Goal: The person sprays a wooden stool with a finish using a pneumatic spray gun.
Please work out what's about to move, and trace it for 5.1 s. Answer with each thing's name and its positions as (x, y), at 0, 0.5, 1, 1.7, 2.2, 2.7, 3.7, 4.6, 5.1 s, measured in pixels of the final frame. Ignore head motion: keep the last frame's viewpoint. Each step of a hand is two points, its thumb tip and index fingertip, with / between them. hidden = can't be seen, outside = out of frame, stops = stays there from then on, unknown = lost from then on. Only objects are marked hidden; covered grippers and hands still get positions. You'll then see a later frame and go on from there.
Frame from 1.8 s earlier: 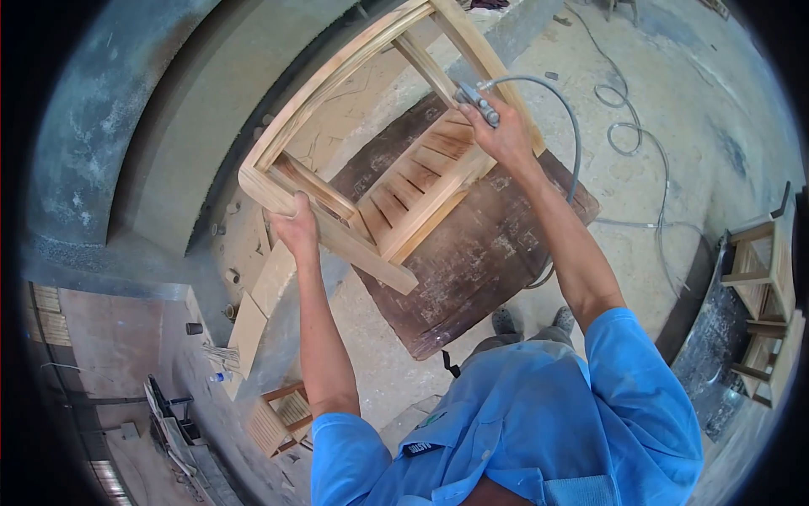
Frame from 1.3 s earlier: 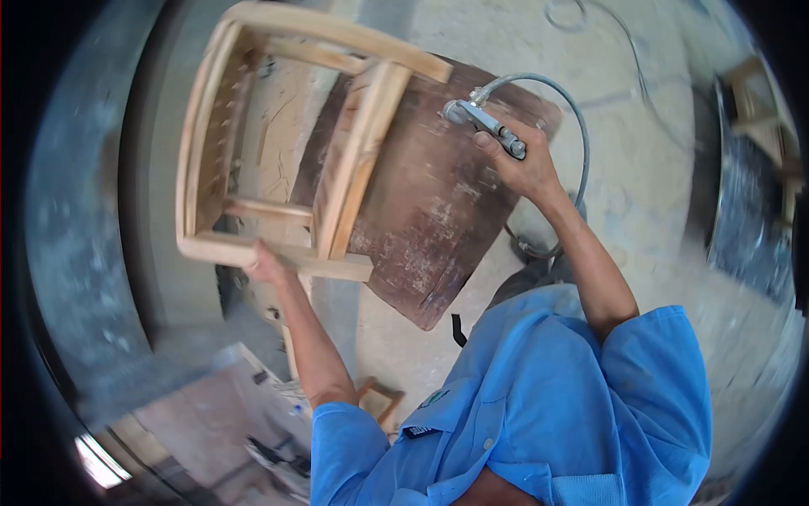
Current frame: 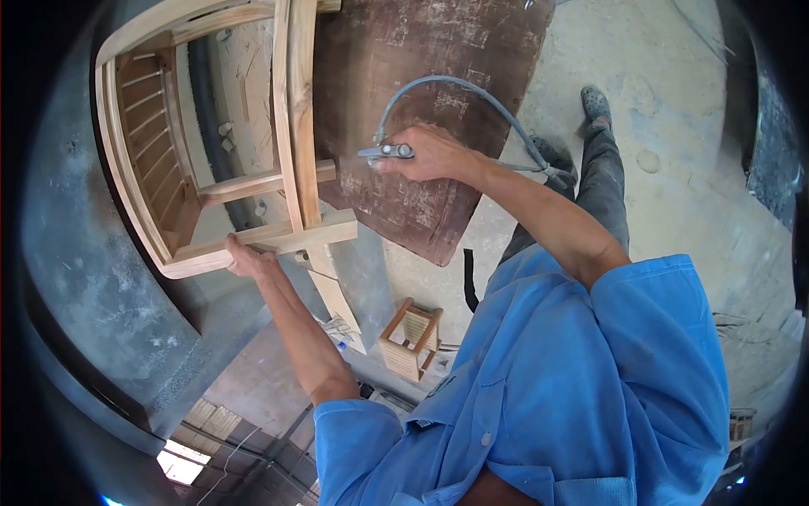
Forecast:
slatted wooden stool: (221, 139) (232, 153) (240, 153) (287, 152) (296, 171) stops
metal spray gun with hose: (386, 152) (407, 151) (433, 170) (426, 205) (348, 325) (500, 296) (692, 285) hidden (687, 165)
left hand: (231, 232)/(227, 238) (240, 231)/(233, 237) (225, 243)/(237, 243) (245, 261)/(252, 256) (292, 315)/(289, 304) (466, 315)/(466, 309) (548, 361)/(542, 355) (531, 353)/(521, 344) (509, 358)/(500, 348)
right hand: (380, 173)/(386, 159) (401, 169)/(411, 163) (432, 191)/(430, 174) (428, 233)/(416, 196) (366, 348)/(332, 306) (510, 319)/(477, 275) (688, 318)/(670, 265) unknown

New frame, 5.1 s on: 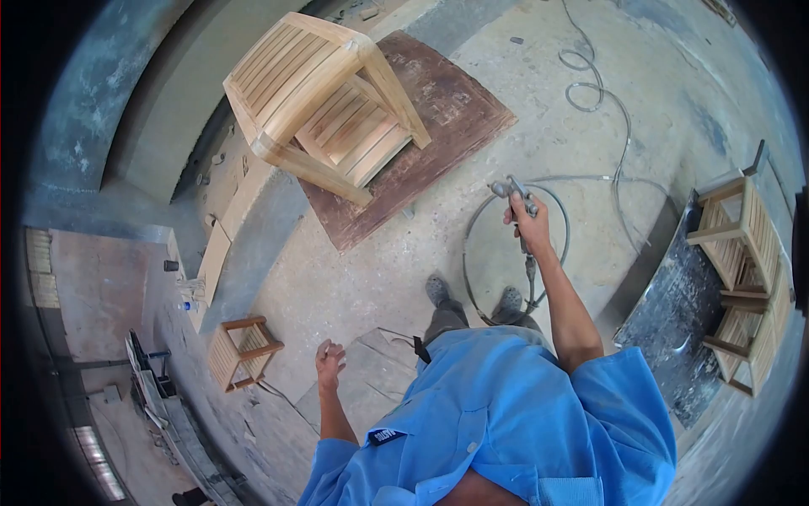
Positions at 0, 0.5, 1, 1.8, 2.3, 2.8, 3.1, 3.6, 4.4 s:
slatted wooden stool: (326, 108) (326, 108) (326, 108) (316, 114) (318, 113) (320, 103) (318, 100) (307, 93) (273, 76)
metal spray gun with hose: (516, 195) (440, 175) (365, 191) (345, 183) (350, 152) (374, 119) (356, 110) (415, 138) (351, 150)
left hand: (333, 343)/(329, 338) (273, 219)/(274, 213) (248, 227)/(254, 221) (269, 158)/(268, 150) (277, 157)/(276, 151) (302, 153)/(291, 149) (313, 149)/(303, 146) (253, 117)/(241, 123) (203, 64)/(200, 73)
right hand: (513, 193)/(508, 198) (429, 183)/(438, 165) (354, 200)/(366, 180) (334, 191)/(347, 175) (337, 157)/(351, 147) (361, 123)/(375, 114) (347, 116)/(359, 104) (406, 147)/(412, 130) (352, 166)/(353, 137)

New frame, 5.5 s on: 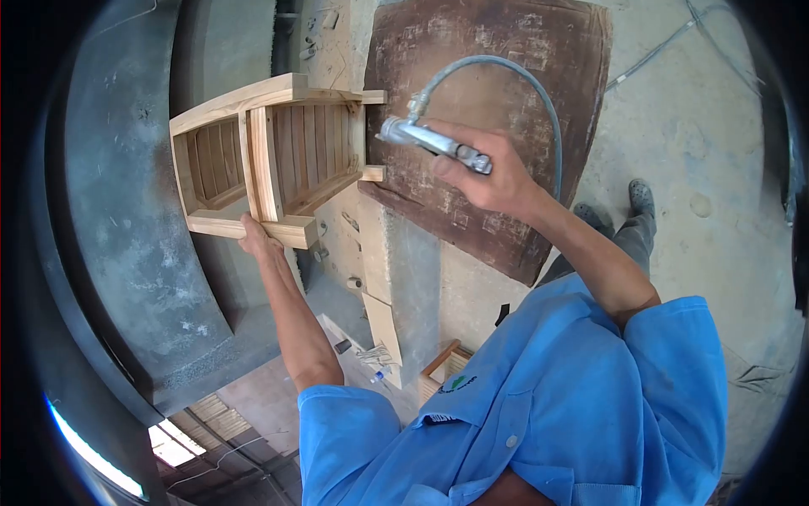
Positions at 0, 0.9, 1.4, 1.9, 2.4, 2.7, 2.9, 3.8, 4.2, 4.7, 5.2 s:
slatted wooden stool: (265, 158) (264, 158) (264, 156) (265, 153) (261, 151) (258, 152) (260, 152) (258, 154) (246, 158) (236, 153) (247, 163)
metal spray gun with hose: (432, 143) (400, 196) (390, 188) (378, 169) (374, 152) (376, 118) (376, 157) (372, 145) (396, 99) (197, 18) (264, 82)
left hand: (246, 212)/(249, 215) (245, 206)/(247, 212) (245, 205)/(245, 211) (244, 204)/(246, 207) (243, 202)/(241, 208) (242, 203)/(240, 210) (242, 203)/(241, 208) (244, 203)/(242, 210) (243, 208)/(241, 215) (245, 212)/(241, 219) (265, 222)/(255, 234)
right hand: (431, 172)/(425, 129) (398, 209)/(392, 184) (386, 197)/(382, 177) (372, 175)/(371, 158) (368, 160)/(370, 147) (369, 123)/(370, 108) (369, 162)/(371, 151) (366, 149)/(379, 150) (386, 110)/(392, 103) (201, 26)/(195, 20) (274, 71)/(269, 68)

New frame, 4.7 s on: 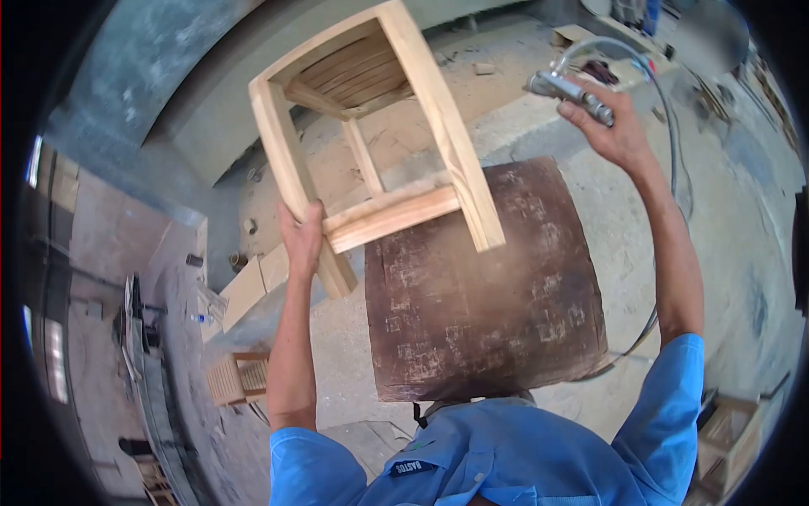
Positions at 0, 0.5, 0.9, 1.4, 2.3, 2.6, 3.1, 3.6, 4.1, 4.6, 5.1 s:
slatted wooden stool: (373, 145) (372, 176) (374, 170) (366, 153) (359, 138) (363, 137) (352, 136) (365, 165) (374, 182) (372, 171) (389, 220)
metal spray gun with hose: (569, 95) (449, 117) (462, 151) (482, 75) (370, 105) (327, 104) (357, 102) (403, 88) (540, 290) (503, 374) (444, 417)
left hand: (317, 202)/(301, 190) (325, 237)/(298, 221) (322, 231)/(298, 216) (318, 211)/(298, 198) (317, 188)/(303, 179) (316, 184)/(304, 176) (300, 179)/(297, 180) (290, 228)/(301, 222) (281, 171)/(283, 175) (295, 154)/(282, 161) (334, 100)/(325, 74)
right hand: (562, 110)/(563, 82) (468, 130)/(466, 118) (474, 163)/(474, 146) (470, 88)/(475, 70) (346, 131)/(368, 106) (308, 122)/(325, 104) (335, 121)/(356, 113) (382, 124)/(389, 101) (536, 332)/(529, 263) (497, 401)/(493, 362) (443, 438)/(441, 406)

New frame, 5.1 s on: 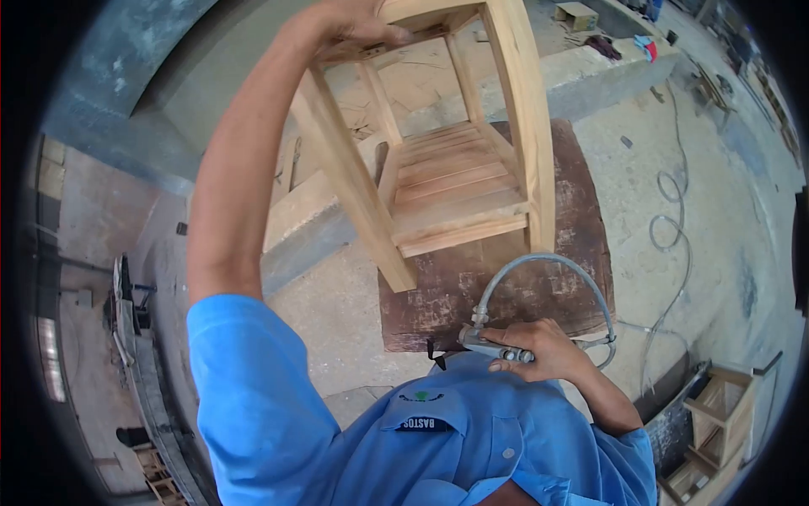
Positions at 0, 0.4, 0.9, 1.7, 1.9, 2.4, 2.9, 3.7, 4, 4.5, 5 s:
slatted wooden stool: (436, 133) (483, 184) (458, 201) (458, 160) (464, 152) (457, 124) (453, 118) (449, 117) (440, 115) (436, 112) (430, 114)
metal spray gun with hose: (493, 347) (553, 360) (620, 372) (565, 372) (560, 370) (514, 286) (667, 195) (576, 271) (521, 305) (570, 271) (571, 274)
left hand: (396, 10)/outside (428, 173)/(461, 111) (364, 278)/(342, 243) (413, 245)/(382, 237) (395, 222)/(371, 212) (365, 159)/(352, 153) (356, 149)/(346, 148) (351, 134)/(337, 133) (349, 123)/(330, 134) (344, 124)/(323, 135) (339, 124)/(320, 137)
right hand: (494, 371)/(487, 336) (545, 379)/(542, 344) (619, 387)/(611, 360) (567, 397)/(567, 351) (552, 400)/(559, 349) (511, 316)/(515, 255) (661, 208)/(657, 174) (566, 285)/(572, 255) (515, 321)/(518, 291) (562, 282)/(568, 259) (566, 284)/(569, 260)

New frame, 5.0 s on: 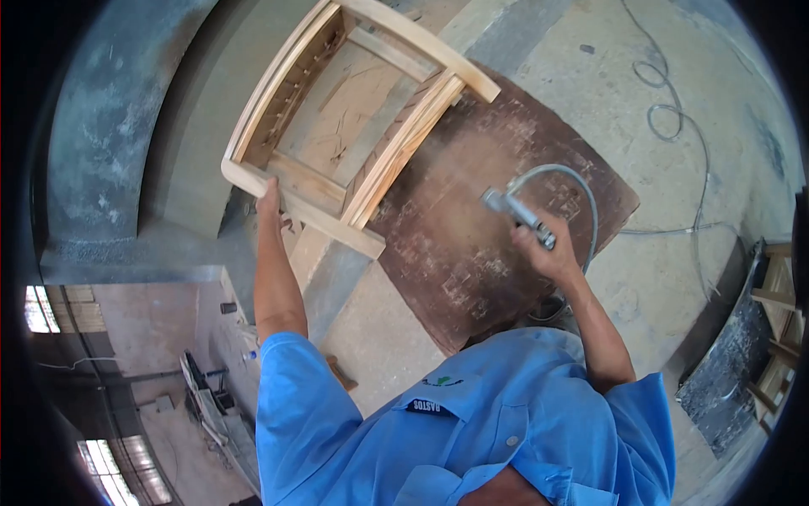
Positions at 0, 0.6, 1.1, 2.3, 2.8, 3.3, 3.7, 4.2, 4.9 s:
slatted wooden stool: (351, 124) (356, 133) (358, 133) hidden (402, 119) (379, 109) (354, 116) (343, 114) (347, 105)
metal spray gun with hose: (520, 215) (482, 231) (351, 100) hidden (457, 244) (476, 129) (418, 65) (418, 76) (271, 189)
left hand: (276, 176)/(273, 192) (273, 185)/(259, 193) (276, 115)/(270, 107) unknown
right hand: (516, 229)/(515, 201) (485, 253)/(473, 219) (352, 76)/(352, 111) unknown

